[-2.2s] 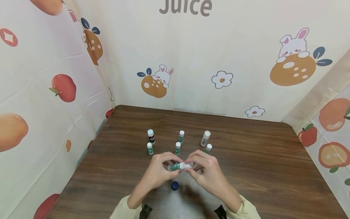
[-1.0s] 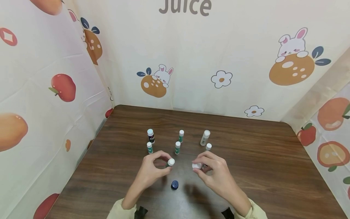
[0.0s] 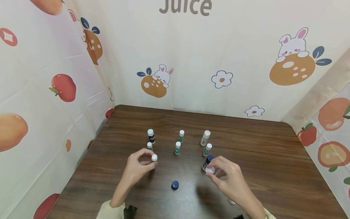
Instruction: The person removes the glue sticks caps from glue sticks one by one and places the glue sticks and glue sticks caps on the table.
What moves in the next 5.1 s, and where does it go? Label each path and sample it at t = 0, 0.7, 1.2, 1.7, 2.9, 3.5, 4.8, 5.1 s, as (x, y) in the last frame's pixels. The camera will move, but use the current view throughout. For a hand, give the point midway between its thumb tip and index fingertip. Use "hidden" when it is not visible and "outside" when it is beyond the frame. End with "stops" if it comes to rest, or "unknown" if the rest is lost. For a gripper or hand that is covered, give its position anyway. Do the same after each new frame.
white glue stick cap: (211, 170) (221, 174) (225, 178) (230, 183) (233, 188) stops
left hand: (155, 161) (149, 161) (148, 161) (148, 162) (156, 154) (172, 157) (196, 163) (200, 163)
right hand: (208, 174) (218, 178) (223, 181) (228, 185) (232, 190) (237, 186) (232, 178) (230, 176)

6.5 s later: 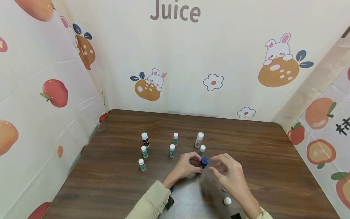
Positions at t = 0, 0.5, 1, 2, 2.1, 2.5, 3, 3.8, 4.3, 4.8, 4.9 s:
dark blue glue stick: (203, 164) (199, 163) (195, 165) (187, 171) (186, 171) (184, 174) (183, 176) (177, 174) (170, 173) (160, 175) (157, 175)
dark blue glue stick cap: (205, 161) (203, 160) (201, 163) (197, 169) (197, 170) (195, 172) (194, 174) (201, 170) (205, 168) (211, 168) (213, 167)
left hand: (203, 167) (200, 165) (196, 167) (190, 173) (189, 173) (187, 176) (185, 178) (177, 177) (170, 177) (159, 179) (156, 179)
right hand: (211, 167) (211, 165) (207, 166) (195, 172) (195, 173) (193, 176) (193, 178) (199, 174) (204, 172) (210, 171) (211, 171)

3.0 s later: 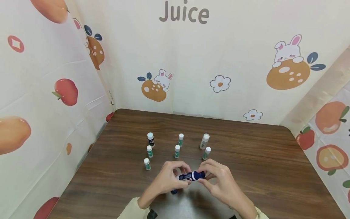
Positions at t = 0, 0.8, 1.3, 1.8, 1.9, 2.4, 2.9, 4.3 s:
dark blue glue stick: (188, 176) (182, 175) (176, 174) (165, 175) (162, 175) (150, 178) (145, 179) (143, 178)
dark blue glue stick cap: (200, 175) (207, 172) (211, 170) (217, 169) (219, 169) (225, 169) (227, 171) (230, 180)
left hand: (190, 179) (183, 178) (175, 178) (164, 179) (162, 179) (151, 180) (146, 181) (149, 171)
right hand: (198, 179) (205, 176) (210, 174) (216, 173) (217, 172) (224, 172) (226, 174) (233, 179)

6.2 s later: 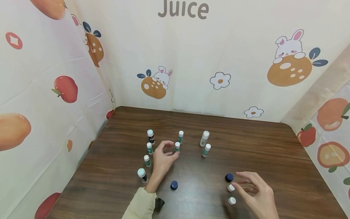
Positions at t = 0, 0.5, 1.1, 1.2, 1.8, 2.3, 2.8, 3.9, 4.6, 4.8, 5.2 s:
green glue stick: (177, 148) (177, 147) (177, 147) (177, 147) (180, 147) (181, 152) (185, 157) (187, 161) (186, 159) (183, 157) (181, 155)
white glue stick cap: (177, 144) (177, 145) (177, 145) (177, 144) (181, 145) (183, 149) (189, 154) (194, 161) (201, 159) (203, 159) (206, 160)
left hand: (176, 149) (178, 148) (179, 149) (179, 149) (180, 150) (182, 154) (186, 158) (190, 163) (187, 161) (184, 159) (181, 157)
right hand: (236, 181) (234, 182) (228, 178) (227, 177) (219, 167) (215, 162) (207, 159) (194, 164) (200, 163) (204, 163) (206, 163)

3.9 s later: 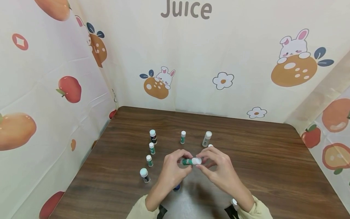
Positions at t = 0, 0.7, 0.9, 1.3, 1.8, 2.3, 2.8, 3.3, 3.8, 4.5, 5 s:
green glue stick: (190, 162) (188, 160) (186, 157) (183, 155) (180, 151) (176, 148) (173, 143) (172, 142) (171, 142) (169, 142) (169, 145)
white glue stick cap: (197, 161) (203, 160) (206, 160) (209, 160) (212, 162) (219, 166) (228, 171) (236, 176) (243, 178) (246, 185) (245, 186)
left hand: (192, 163) (190, 162) (186, 159) (183, 158) (180, 153) (177, 149) (173, 144) (172, 143) (172, 143) (169, 144) (172, 140)
right hand: (197, 164) (203, 163) (206, 163) (208, 164) (212, 166) (219, 169) (228, 174) (237, 179) (244, 180) (246, 186) (244, 188)

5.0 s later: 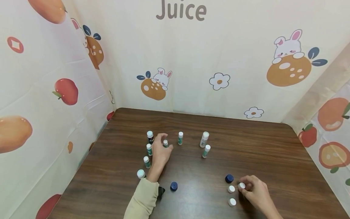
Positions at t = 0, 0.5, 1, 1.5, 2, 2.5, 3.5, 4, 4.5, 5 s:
green glue stick: (180, 138) (180, 138) (180, 138) (181, 137) (181, 137) (183, 136) (188, 140) (189, 143) (188, 146) (189, 153)
left hand: (169, 141) (176, 138) (181, 137) (182, 136) (182, 137) (184, 137) (190, 140) (191, 143) (190, 148) (190, 154)
right hand: (241, 188) (246, 186) (246, 183) (239, 176) (231, 174) (230, 171) (219, 158) (211, 153) (203, 150) (195, 152)

